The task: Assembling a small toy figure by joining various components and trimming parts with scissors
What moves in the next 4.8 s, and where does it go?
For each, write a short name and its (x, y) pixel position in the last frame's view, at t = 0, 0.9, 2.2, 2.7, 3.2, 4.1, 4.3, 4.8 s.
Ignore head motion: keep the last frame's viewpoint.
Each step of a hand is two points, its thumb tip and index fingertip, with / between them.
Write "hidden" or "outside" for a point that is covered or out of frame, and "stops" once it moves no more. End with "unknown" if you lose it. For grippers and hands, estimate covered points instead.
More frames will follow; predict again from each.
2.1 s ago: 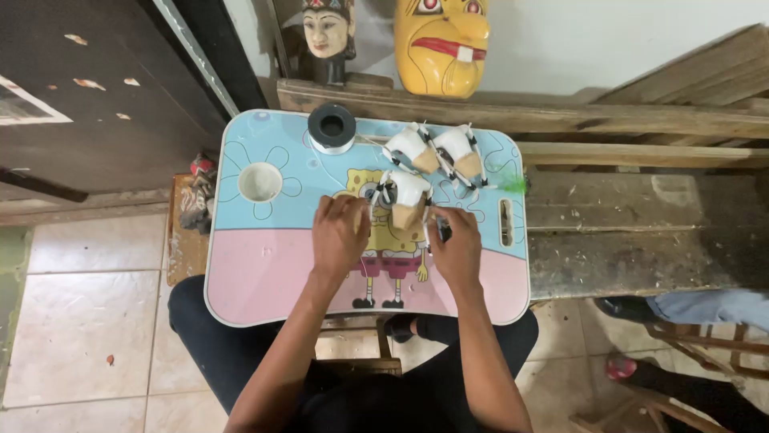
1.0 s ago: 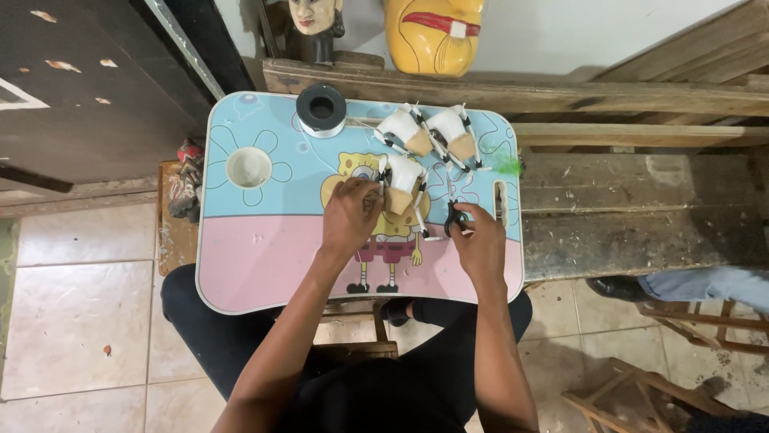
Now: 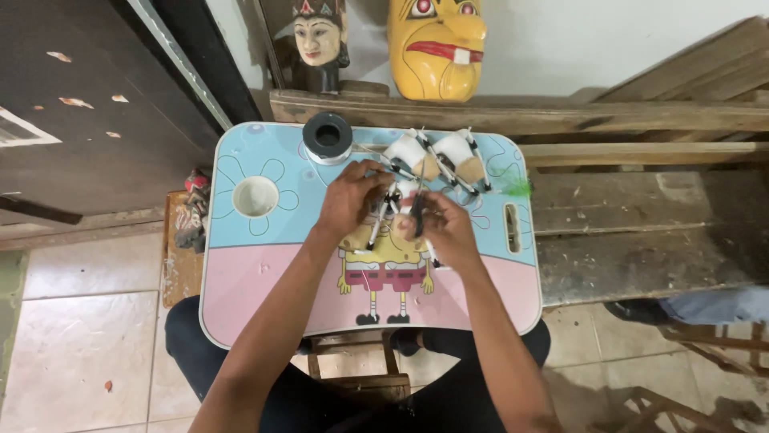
black-handled scissors: (418, 204) (416, 183) (416, 195) stops
white puppet torso with jointed arms: (406, 204) (407, 216) (414, 222) stops
left hand: (387, 187)/(393, 182) (392, 191)/(391, 190) (401, 196)/(402, 189) (399, 189)/(400, 187) stops
right hand: (402, 226)/(410, 195) (402, 201)/(408, 173) (405, 188)/(424, 173) (400, 190)/(414, 182) stops

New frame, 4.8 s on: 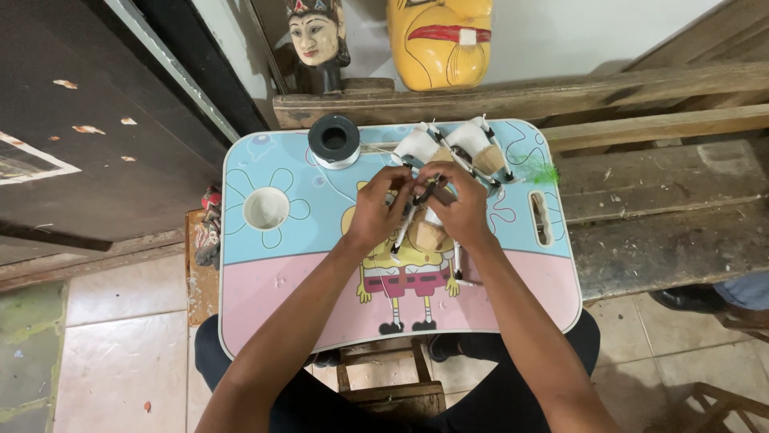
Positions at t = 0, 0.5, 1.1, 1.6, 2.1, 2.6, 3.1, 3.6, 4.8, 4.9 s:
black-handled scissors: (430, 190) (431, 188) (436, 183) (425, 213) (421, 213) (423, 210) (424, 210) (424, 209) (476, 177) (477, 177)
white puppet torso with jointed arms: (430, 219) (431, 219) (433, 217) (432, 199) (437, 198) (438, 196) (439, 196) (440, 196) (428, 200) (430, 199)
left hand: (407, 183)/(409, 173) (415, 184)/(419, 181) (407, 183)/(410, 180) (399, 177)/(404, 176) (402, 177)/(406, 177) (404, 178)/(406, 177) (402, 178)/(405, 179) (402, 177)/(404, 177) (432, 213)/(428, 174) (430, 213)/(426, 171)
right hand: (413, 185)/(424, 172) (420, 184)/(423, 173) (423, 180)/(427, 165) (422, 208)/(405, 216) (408, 218)/(398, 210) (411, 217)/(404, 208) (413, 217)/(410, 216) (411, 222)/(407, 216) (465, 190)/(473, 169) (463, 189)/(471, 168)

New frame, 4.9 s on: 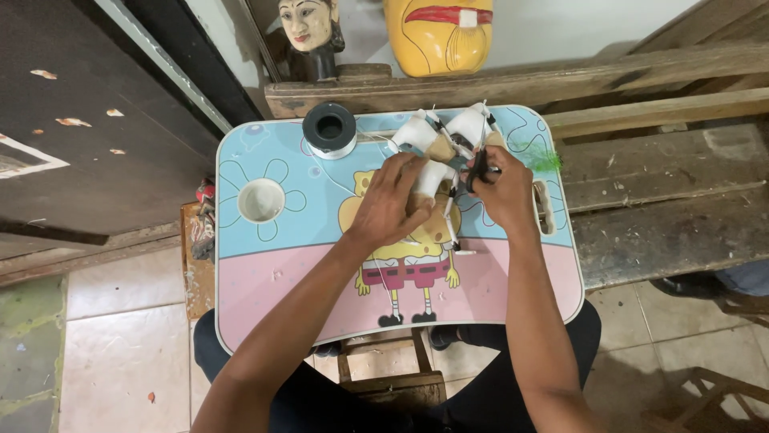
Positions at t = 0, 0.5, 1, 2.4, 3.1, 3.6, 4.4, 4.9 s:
black-handled scissors: (478, 166) (481, 159) (507, 145) (447, 186) (433, 213) (428, 212) stops
white puppet torso with jointed arms: (430, 189) (429, 186) (451, 186) (431, 193) (433, 186) stops
left hand: (431, 204)/(426, 160) (423, 197)/(420, 156) (430, 190)/(413, 154) (416, 180)/(422, 181) (410, 175)/(412, 171) (408, 175)/(409, 172) stops
right hand: (464, 178)/(472, 156) (462, 168)/(477, 148) (481, 152)/(503, 133) (431, 187)/(444, 162) (421, 226)/(412, 225) (414, 231)/(413, 222) (416, 227)/(413, 224) (414, 231)/(415, 228)

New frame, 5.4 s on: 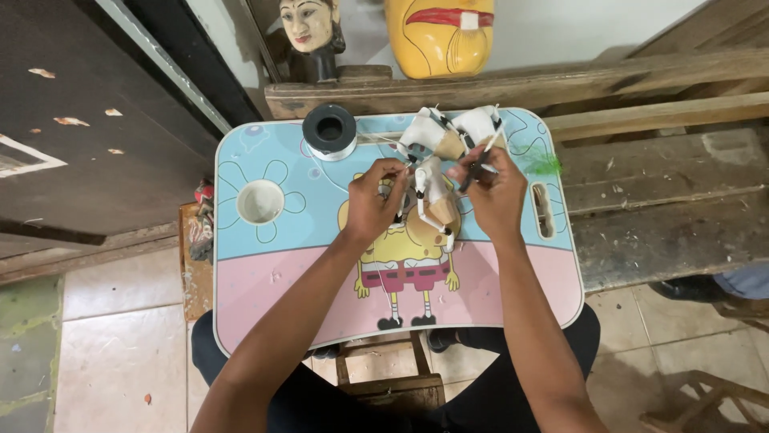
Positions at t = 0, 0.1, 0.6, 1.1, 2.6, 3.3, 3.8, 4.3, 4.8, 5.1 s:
black-handled scissors: (477, 166) (469, 167) (460, 185) (513, 181) (467, 167) (448, 182) (458, 177) (454, 163) (461, 167) (463, 167)
white puppet torso with jointed arms: (436, 192) (434, 191) (436, 182) (479, 158) (394, 155) (392, 167) (360, 148) (381, 159) stops
left hand: (403, 172)/(404, 169) (407, 172)/(405, 169) (399, 166)/(402, 164) (390, 160)/(393, 151) (410, 183)/(390, 153) (410, 193)/(390, 152) (384, 164)/(360, 139) (399, 169)/(366, 153) (396, 173)/(360, 136) (392, 165)/(367, 127)
right hand: (452, 170)/(472, 157) (442, 180)/(460, 164) (437, 196)/(454, 176) (482, 185)/(497, 163) (439, 175)/(452, 154) (418, 190)/(433, 165) (434, 170)/(451, 154) (438, 165)/(457, 144) (447, 162)/(468, 141) (446, 161)/(470, 148)

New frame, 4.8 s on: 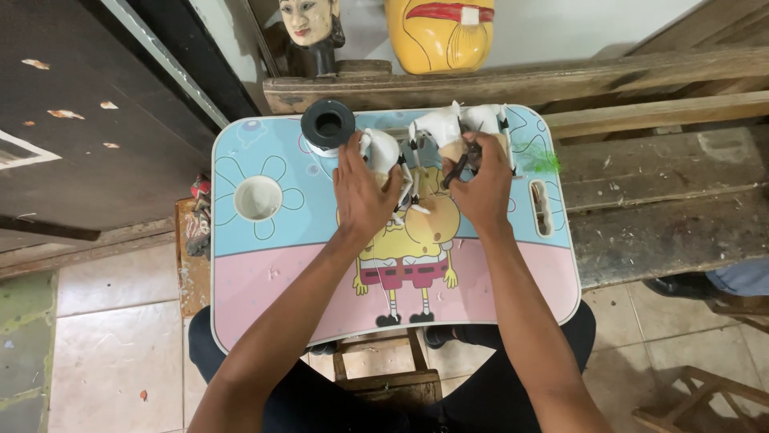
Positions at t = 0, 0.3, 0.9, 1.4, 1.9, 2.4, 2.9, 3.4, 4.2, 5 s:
black-handled scissors: (460, 165) (462, 164) (461, 176) (443, 192) (470, 181) (473, 176) (469, 171) (474, 175) (484, 171) (453, 189)
white puppet torso with jointed arms: (381, 156) (379, 154) (363, 156) stops
white puppet torso with jointed arms: (443, 132) (443, 129) (432, 141) (407, 154) (416, 182) (421, 185) (425, 184) (431, 186) (427, 184) (421, 189)
left hand: (395, 170)/(359, 133) (391, 162)/(366, 123) (385, 154)/(386, 137) (418, 180)/(384, 128) (425, 199)/(413, 152) (429, 202)/(422, 162) (431, 200)/(425, 159) (437, 202)/(432, 160) (430, 198)/(425, 156) (420, 183)/(424, 161)
right hand: (447, 160)/(468, 139) (446, 159)/(469, 145) (441, 166)/(464, 160) (423, 178)/(438, 179) (436, 172)/(455, 155) (439, 175)/(460, 157) (434, 176)/(455, 156) (437, 172)/(459, 155) (448, 171)/(466, 148) (421, 184)/(430, 171)

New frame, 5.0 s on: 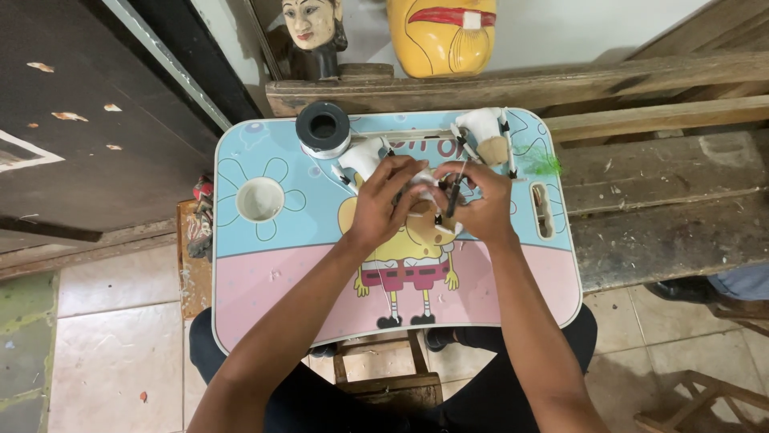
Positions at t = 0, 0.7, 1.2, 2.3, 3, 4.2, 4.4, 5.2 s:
black-handled scissors: (455, 191) (445, 200) (456, 195) (432, 215) (434, 213) (473, 179) (449, 198) (486, 194)
white puppet torso with jointed arms: (424, 191) (423, 192) (426, 187) (432, 183) (433, 182) (441, 188) (436, 187) (460, 171)
left hand: (423, 185)/(427, 163) (412, 174)/(417, 173) (412, 175)/(414, 172) (412, 175)/(414, 172) (413, 177)/(414, 174) (412, 175)/(412, 170) (414, 176)/(412, 171) (411, 179)/(408, 146)
right hand: (424, 187)/(433, 174) (428, 183)/(434, 171) (436, 181)/(456, 155) (411, 237)/(410, 217) (415, 234)/(414, 213) (441, 182)/(464, 161) (426, 205)/(448, 169) (452, 182)/(459, 161)

